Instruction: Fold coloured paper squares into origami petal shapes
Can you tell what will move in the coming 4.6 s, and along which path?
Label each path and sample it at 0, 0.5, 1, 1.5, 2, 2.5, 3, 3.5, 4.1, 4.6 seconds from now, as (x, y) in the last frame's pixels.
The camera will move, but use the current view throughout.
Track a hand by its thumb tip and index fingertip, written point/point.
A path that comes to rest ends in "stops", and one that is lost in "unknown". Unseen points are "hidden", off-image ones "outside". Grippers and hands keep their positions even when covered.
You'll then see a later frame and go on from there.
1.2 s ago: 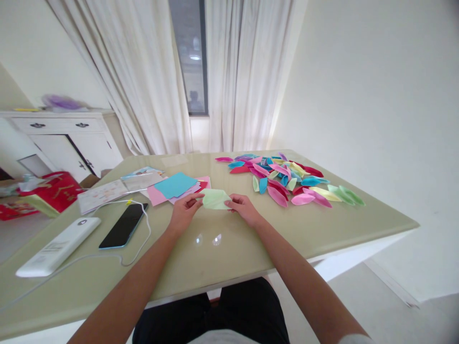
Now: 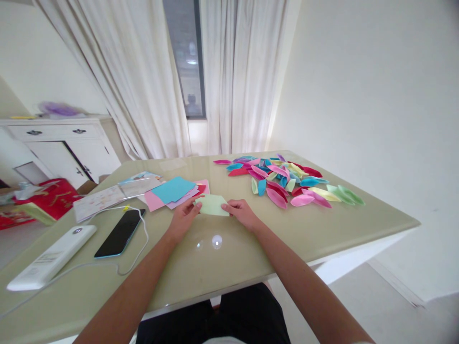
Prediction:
left hand: (203, 203)/(203, 199) (204, 204)/(202, 205) (204, 206)/(201, 199) (199, 202)/(201, 193) (203, 204)/(199, 196) (207, 206)/(206, 200) (209, 206)/(207, 198) (209, 206)/(208, 199) (207, 205)/(201, 199) (212, 210)/(214, 201)
right hand: (222, 205)/(231, 216) (224, 202)/(226, 212) (224, 203)/(228, 214) (222, 207)/(222, 212) (219, 213)/(218, 208) (213, 210)/(211, 209) (216, 206)/(215, 207) (214, 208)/(215, 208) stops

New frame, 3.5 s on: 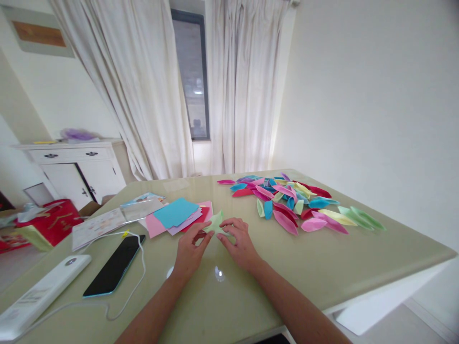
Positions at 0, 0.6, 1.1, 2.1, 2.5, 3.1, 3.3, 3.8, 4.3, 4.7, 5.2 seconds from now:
light green folded paper: (215, 225) (216, 225) (222, 233) (216, 231) (217, 230) (215, 244) (224, 251) (225, 252) (226, 252) (226, 251) (232, 261)
left hand: (213, 233)/(212, 223) (211, 231)/(205, 224) (217, 236)/(218, 226) (203, 223)/(200, 219) (208, 228)/(206, 226) (209, 228)/(212, 226) (217, 234)/(218, 233) (219, 237)/(221, 235) (221, 237)/(222, 234) (220, 238)/(219, 232) (221, 242)/(218, 242)
right hand: (218, 235)/(219, 235) (219, 235)/(218, 235) (220, 238)/(216, 235) (223, 230)/(224, 233) (223, 232)/(226, 233) (221, 236)/(225, 225) (224, 233)/(224, 232) (226, 229)/(227, 232) (228, 229)/(227, 232) (228, 227)/(225, 230) (224, 232)/(225, 233)

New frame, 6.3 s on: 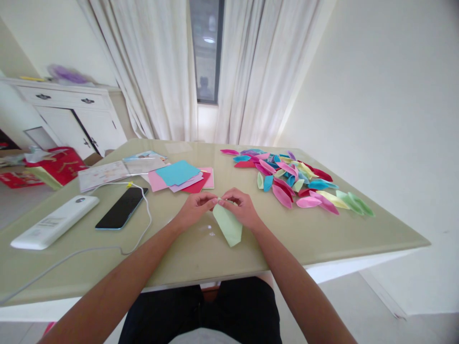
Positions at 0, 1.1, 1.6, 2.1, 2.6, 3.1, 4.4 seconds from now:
light green folded paper: (228, 224) (218, 189) (220, 191) (221, 190) (221, 192) (217, 210) (217, 212)
left hand: (219, 200)/(219, 202) (204, 185)/(204, 187) (214, 198)/(213, 193) (217, 204)/(216, 195) (215, 202)/(217, 198) (216, 199)/(222, 195) (217, 197)/(221, 193)
right hand: (219, 201)/(221, 202) (225, 196)/(228, 199) (232, 188)/(233, 190) (232, 187)/(232, 192) (238, 185)/(236, 195) (225, 194)/(222, 189) (221, 199)/(227, 200)

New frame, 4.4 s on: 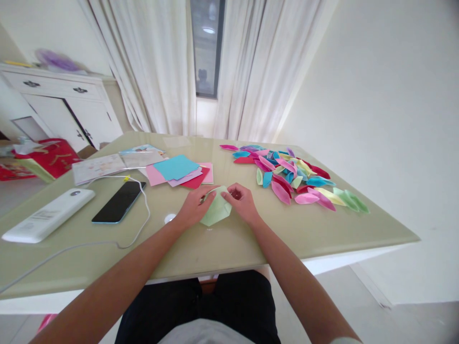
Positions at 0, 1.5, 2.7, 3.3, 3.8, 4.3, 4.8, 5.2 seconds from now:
light green folded paper: (217, 207) (207, 210) (211, 210) (212, 211) (213, 209) (213, 212) (210, 211) (207, 212)
left hand: (217, 192)/(221, 188) (215, 191)/(217, 187) (217, 199)/(216, 189) (214, 195)/(218, 189) (219, 205)/(219, 186) (218, 197)/(216, 195) stops
right hand: (221, 194)/(227, 195) (214, 212)/(214, 197) (222, 200)/(216, 196) (222, 202)/(216, 195) (222, 200)/(216, 193) (222, 202)/(217, 198) (223, 197)/(219, 197) (220, 200)/(219, 196)

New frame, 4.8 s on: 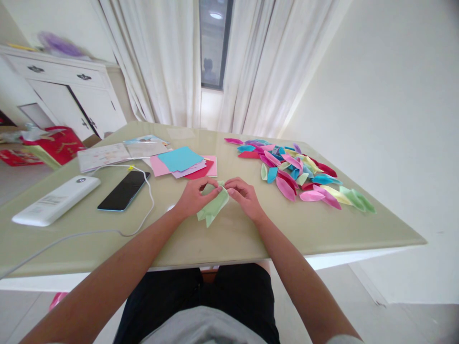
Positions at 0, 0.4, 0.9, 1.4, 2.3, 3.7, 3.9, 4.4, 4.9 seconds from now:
light green folded paper: (214, 204) (211, 205) (213, 204) (212, 203) (217, 200) (227, 198) (226, 197) (230, 204) (230, 208)
left hand: (222, 189)/(219, 188) (223, 188)/(218, 185) (222, 191)/(221, 181) (221, 192)/(222, 181) (216, 184)/(220, 180) (212, 179)/(220, 183) (212, 181)/(219, 181) (218, 187)/(221, 189) (223, 196)/(222, 197)
right hand: (228, 190)/(224, 191) (224, 193)/(224, 189) (224, 191)/(225, 187) (225, 190)/(226, 188) (227, 190)/(224, 184) (233, 180)/(233, 182) (234, 180)/(234, 182) (227, 187)/(226, 188) (226, 191)/(226, 190)

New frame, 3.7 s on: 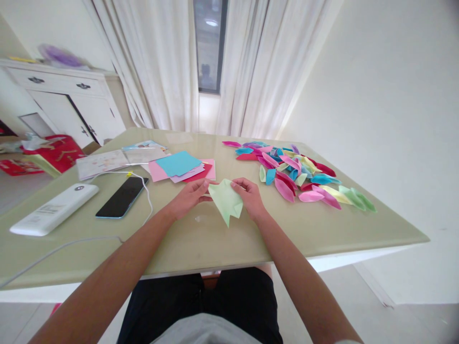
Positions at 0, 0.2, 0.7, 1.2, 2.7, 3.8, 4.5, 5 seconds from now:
light green folded paper: (226, 201) (225, 200) (228, 207) (229, 211) (228, 203) (228, 204) (228, 206) (231, 213)
left hand: (210, 182)/(218, 186) (210, 184)/(217, 184) (216, 190)/(219, 192) (221, 199)/(220, 200) (214, 203)/(219, 188) (212, 191)/(216, 184) (211, 190)/(215, 183) (219, 194)/(221, 193)
right hand: (231, 183)/(231, 185) (231, 183)/(232, 185) (225, 190)/(224, 190) (224, 194)/(224, 193) (231, 185)/(230, 185) (231, 186)/(230, 189) (230, 187)/(229, 189) (227, 194)/(224, 195)

